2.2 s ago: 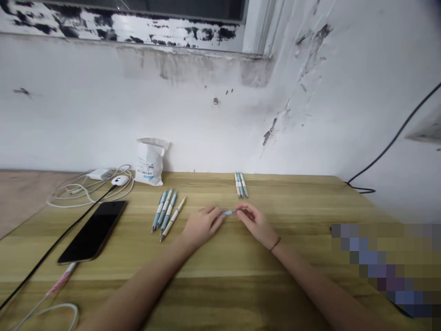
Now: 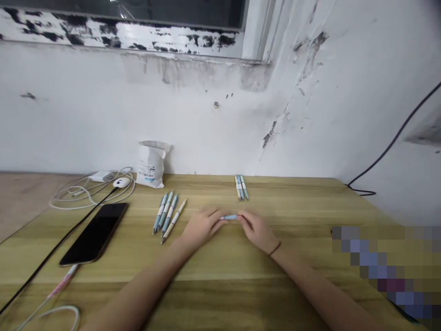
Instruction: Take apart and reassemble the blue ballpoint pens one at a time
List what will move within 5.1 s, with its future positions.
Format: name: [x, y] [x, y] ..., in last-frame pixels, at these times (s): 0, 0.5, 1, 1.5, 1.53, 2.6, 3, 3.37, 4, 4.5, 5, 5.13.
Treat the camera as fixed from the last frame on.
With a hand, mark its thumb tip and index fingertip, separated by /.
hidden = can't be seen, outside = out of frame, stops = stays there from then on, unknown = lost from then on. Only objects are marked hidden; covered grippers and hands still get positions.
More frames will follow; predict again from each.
blue and white ballpoint pen: [225, 218] [226, 209] [264, 181] [249, 188] stops
cream and white ballpoint pen: [175, 221] [175, 221] [175, 221] [175, 221] [175, 221] [201, 212] [217, 205] [220, 207] [220, 213] [221, 215] stops
left hand: [225, 221]/[228, 214] [213, 207]/[217, 205] [218, 211]/[219, 196] [219, 217]/[225, 211] [219, 217]/[225, 212] [205, 193]/[203, 192] [205, 199]/[206, 190] [205, 206]/[210, 202] [216, 217]/[220, 212] [216, 220]/[224, 212] [218, 219]/[225, 212] [221, 221]/[225, 213]
right hand: [240, 216]/[237, 221] [248, 211]/[243, 211] [273, 193]/[272, 199] [256, 196]/[258, 204] [254, 196]/[257, 203] [232, 213]/[229, 210] [233, 214]/[229, 222] [238, 216]/[236, 223] [229, 215]/[228, 215] [230, 215]/[228, 215] [231, 212]/[230, 216] [231, 212]/[233, 221]

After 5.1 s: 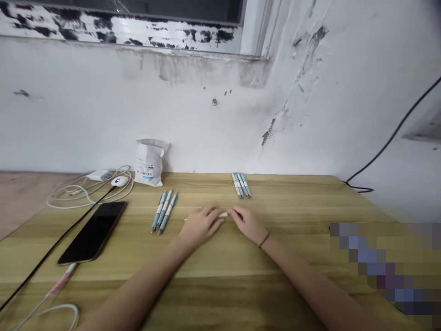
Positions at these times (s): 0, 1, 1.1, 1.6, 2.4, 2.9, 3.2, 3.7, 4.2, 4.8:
cream and white ballpoint pen: [220, 215] [220, 212] [221, 212] [219, 210] [219, 207] [219, 206] [219, 207] [218, 208] stops
left hand: [220, 219]/[224, 211] [215, 217]/[224, 208] [217, 217]/[225, 208] [217, 215]/[218, 211] [213, 215]/[221, 205] [213, 213]/[221, 203] [215, 212]/[220, 204] [215, 213]/[221, 207] stops
right hand: [230, 210]/[232, 219] [231, 211]/[228, 208] [232, 210]/[228, 208] [235, 208]/[232, 206] [234, 208]/[230, 209] [234, 207]/[230, 207] [233, 208]/[230, 206] [234, 207]/[231, 205] [233, 207]/[230, 205] [231, 211]/[228, 210]

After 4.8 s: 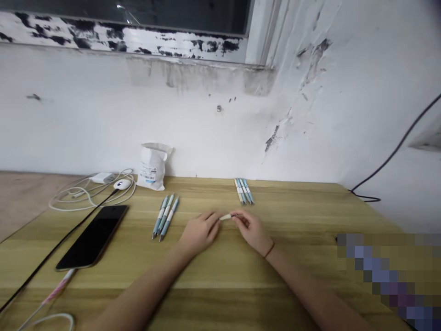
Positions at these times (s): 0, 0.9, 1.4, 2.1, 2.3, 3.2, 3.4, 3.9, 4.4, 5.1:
cream and white ballpoint pen: [222, 218] [223, 220] [223, 218] [223, 219] [224, 219] [220, 212] [220, 212] [267, 192] [261, 190] [252, 191]
left hand: [219, 223]/[225, 217] [220, 224]/[226, 218] [220, 223]/[226, 218] [221, 224]/[227, 219] [221, 223]/[227, 218] [213, 215]/[215, 212] [212, 214]/[216, 210] [212, 215]/[213, 200] [213, 218]/[217, 214] [213, 217]/[217, 214]
right hand: [234, 218]/[231, 217] [235, 216]/[235, 225] [234, 217]/[232, 216] [235, 217]/[232, 218] [235, 216]/[233, 222] [241, 213]/[236, 214] [240, 216]/[233, 214] [284, 202]/[280, 208] [271, 197]/[268, 206] [256, 197]/[258, 204]

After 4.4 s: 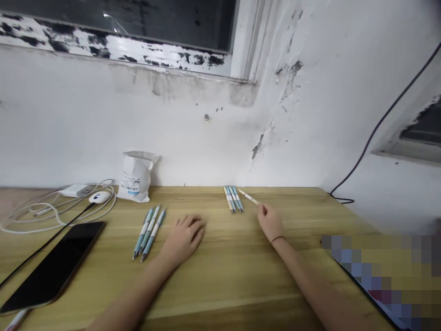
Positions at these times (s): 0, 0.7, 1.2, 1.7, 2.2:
cream and white ballpoint pen: [250, 198] [242, 199] stops
left hand: [203, 230]/[207, 225] [203, 229]/[207, 225] [200, 231]/[195, 242] [196, 235]/[192, 241] [193, 240]/[189, 244]
right hand: [260, 204]/[258, 213] [246, 205]/[248, 212] [250, 212]/[250, 222] [254, 226]/[255, 234] [259, 233]/[259, 239]

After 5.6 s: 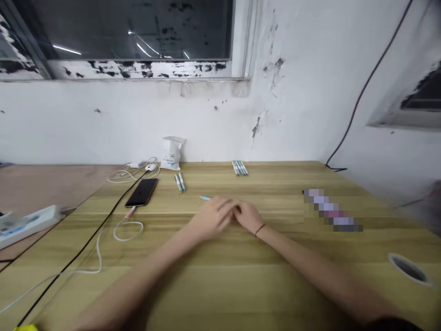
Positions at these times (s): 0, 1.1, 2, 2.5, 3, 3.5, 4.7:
blue and white ballpoint pen: [212, 200] [224, 205] [223, 206] [223, 209] [224, 210] [222, 209] [222, 203]
left hand: [237, 224]/[244, 217] [215, 210]/[224, 204] [220, 212]/[226, 203] [223, 215]/[229, 206] [223, 216]/[228, 207] [221, 215]/[228, 206] [219, 207]/[223, 200]
right hand: [230, 205]/[227, 204] [236, 205]/[234, 206] [235, 207]/[234, 205] [232, 210]/[232, 205] [232, 209]/[232, 207] [236, 205]/[234, 203] [237, 204]/[236, 200]

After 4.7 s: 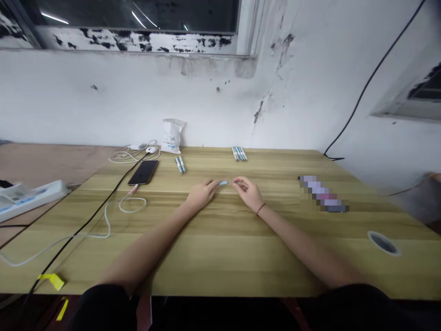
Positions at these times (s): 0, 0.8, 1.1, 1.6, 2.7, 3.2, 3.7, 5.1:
blue and white ballpoint pen: [220, 185] [223, 187] [223, 185] [223, 186] [224, 179] [254, 154] [243, 149] [243, 148]
green and white ballpoint pen: [182, 164] [182, 164] [182, 164] [182, 164] [182, 164] [182, 164] [186, 161] [219, 168]
left hand: [217, 188]/[221, 181] [219, 189]/[224, 184] [219, 188]/[222, 183] [218, 188]/[223, 183] [215, 180]/[215, 174] [189, 165]/[186, 162] [188, 163]/[189, 161] [214, 162]/[216, 161]
right hand: [234, 185]/[233, 182] [231, 187]/[231, 187] [231, 189]/[232, 185] [233, 185]/[232, 190] [240, 178]/[238, 183] [264, 159]/[262, 164] [247, 156]/[248, 157] [231, 166]/[229, 169]

